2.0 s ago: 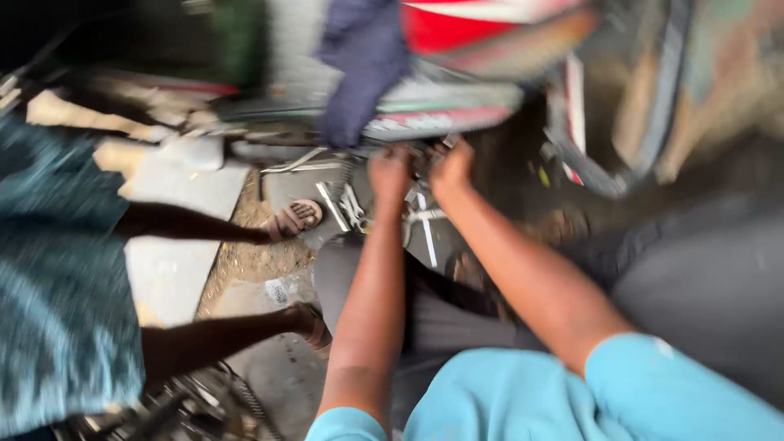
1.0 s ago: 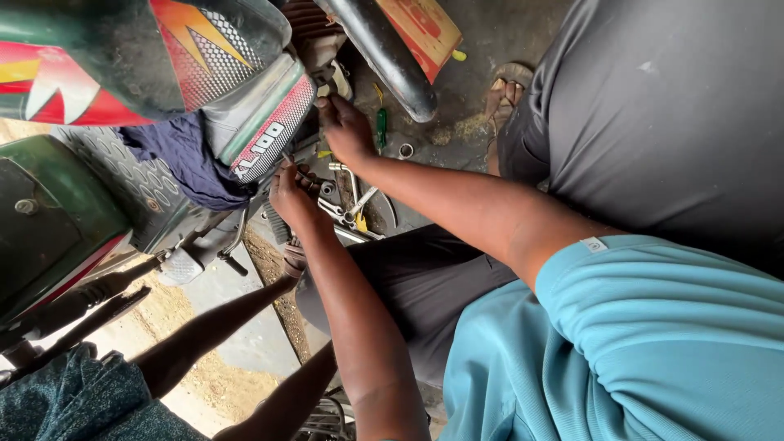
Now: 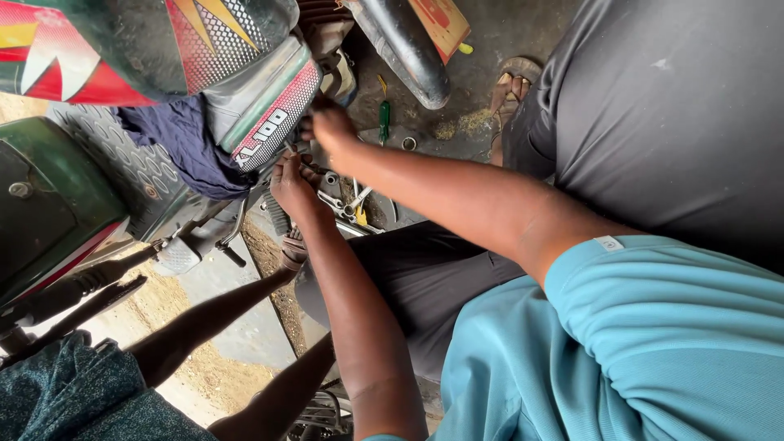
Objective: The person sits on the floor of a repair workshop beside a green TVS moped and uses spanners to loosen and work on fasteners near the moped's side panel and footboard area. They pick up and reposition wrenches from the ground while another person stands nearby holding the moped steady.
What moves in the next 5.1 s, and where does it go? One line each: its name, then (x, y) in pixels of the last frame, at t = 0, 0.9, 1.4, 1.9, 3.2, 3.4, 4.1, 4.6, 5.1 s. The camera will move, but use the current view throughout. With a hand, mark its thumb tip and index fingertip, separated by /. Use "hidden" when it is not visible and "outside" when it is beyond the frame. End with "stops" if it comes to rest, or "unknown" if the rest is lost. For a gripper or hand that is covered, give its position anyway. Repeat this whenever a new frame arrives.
steel ring spanner: (314, 127) (323, 110) (317, 129) (328, 105) (325, 121) (338, 106) (342, 94) (320, 132) (328, 122)
right hand: (316, 103)/(310, 97) (324, 97)/(314, 106) (319, 97)/(309, 102) (331, 91)/(322, 102) (324, 109)/(316, 116) (328, 90)/(325, 89) (327, 92)/(330, 90) (315, 111)/(306, 111) (322, 107)/(314, 95)

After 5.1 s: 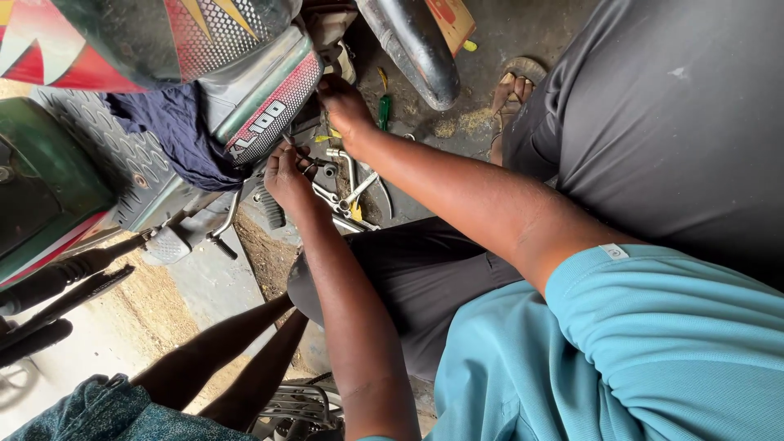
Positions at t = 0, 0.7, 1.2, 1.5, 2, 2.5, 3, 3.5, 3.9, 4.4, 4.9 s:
steel ring spanner: (327, 113) (336, 100) (315, 127) (324, 106) (315, 137) (347, 91) (347, 87) (328, 103) (323, 113) (344, 80) (341, 81)
right hand: (322, 96)/(314, 84) (330, 84)/(325, 85) (315, 99)/(309, 105) (321, 93)/(318, 94) (318, 91)/(313, 89) (330, 81)/(332, 81) (333, 81)/(331, 76) (328, 92)/(321, 94) (316, 96)/(314, 100) (329, 79)/(331, 79) (327, 74)/(329, 81)

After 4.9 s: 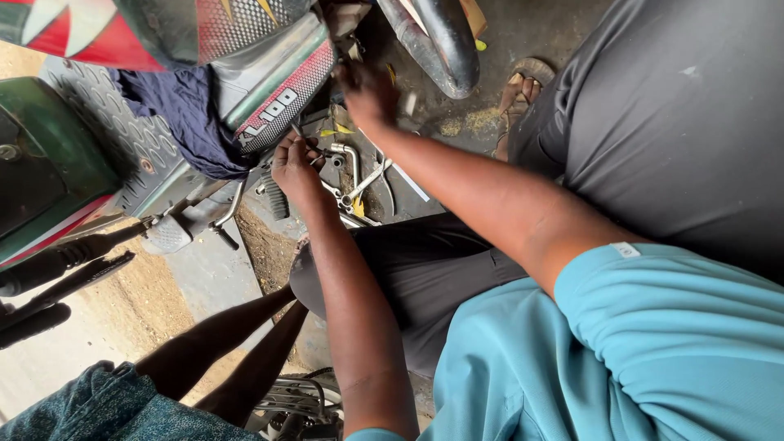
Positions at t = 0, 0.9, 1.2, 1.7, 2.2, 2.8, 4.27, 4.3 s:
steel ring spanner: (349, 76) (347, 87) (334, 102) (329, 124) (347, 87) (349, 80) (318, 131) (319, 131)
right hand: (336, 68)/(337, 75) (340, 80)/(338, 73) (333, 85)/(327, 78) (327, 81)/(324, 96) (333, 78)/(331, 75) (333, 74)/(335, 73) (321, 95)/(313, 96) (322, 94)/(314, 95)

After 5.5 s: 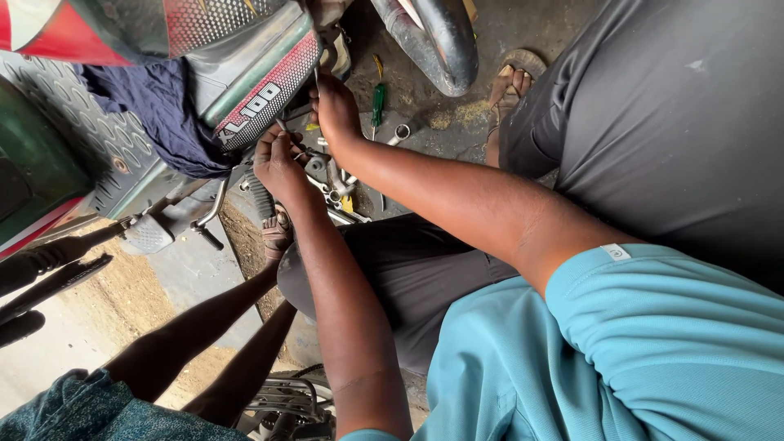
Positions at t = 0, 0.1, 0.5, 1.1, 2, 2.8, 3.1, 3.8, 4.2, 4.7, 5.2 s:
steel ring spanner: (318, 91) (327, 88) (310, 129) (306, 112) (313, 109) (313, 127) (340, 76) (318, 99) (335, 75) (316, 122) (332, 80)
right hand: (320, 74)/(311, 87) (324, 67)/(317, 76) (312, 81)/(304, 94) (312, 79)/(308, 81) (309, 82)/(303, 94) (311, 87)/(301, 94) (323, 62)/(322, 66) (315, 78)/(306, 90) (325, 66)/(325, 61) (310, 83)/(306, 92) (319, 64)/(318, 66)

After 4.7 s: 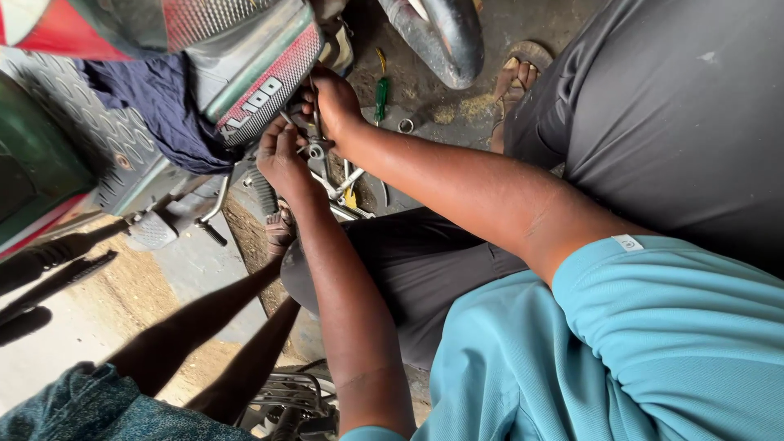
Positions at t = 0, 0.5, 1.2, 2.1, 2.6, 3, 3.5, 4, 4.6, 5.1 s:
steel ring spanner: (316, 113) (333, 68) (310, 88) (334, 68) (318, 79) (300, 116) (311, 88) (299, 112) (330, 71) (303, 104)
right hand: (309, 71)/(306, 82) (319, 52)/(318, 54) (310, 67)/(301, 84) (317, 57)/(313, 61) (312, 61)/(305, 70) (302, 76)/(293, 86) (311, 67)/(301, 78) (303, 76)/(296, 86) (320, 47)/(316, 59) (304, 69)/(293, 78)

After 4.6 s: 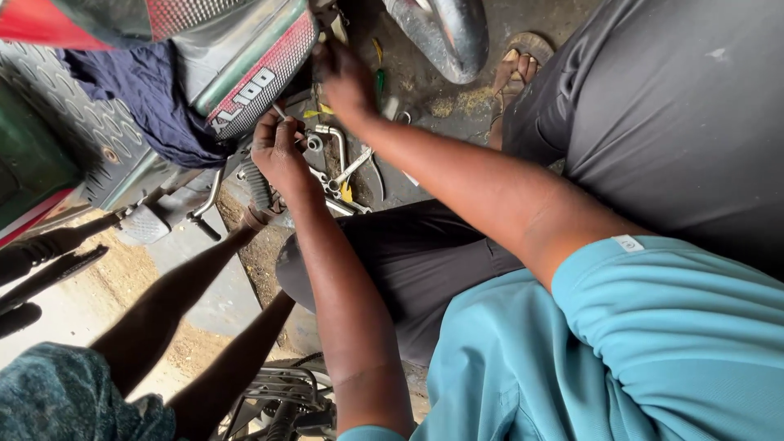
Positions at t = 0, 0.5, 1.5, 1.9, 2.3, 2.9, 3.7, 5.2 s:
steel ring spanner: (331, 69) (303, 102) (301, 108) (321, 79) (308, 113) (336, 63) (328, 67) hidden
left hand: (289, 121)/(284, 104) (287, 119)/(285, 105) (287, 120)/(285, 105) (288, 121)/(285, 106) (290, 120)/(287, 107) (291, 122)/(287, 108) (296, 118)/(289, 102) (244, 138)/(260, 144)
right hand: (321, 44)/(317, 57) (305, 66)/(293, 76) (300, 65)/(291, 73) (318, 54)/(311, 70) (306, 67)/(301, 66) (319, 47)/(320, 53) (322, 42)/(320, 52) (253, 107)/(260, 114)

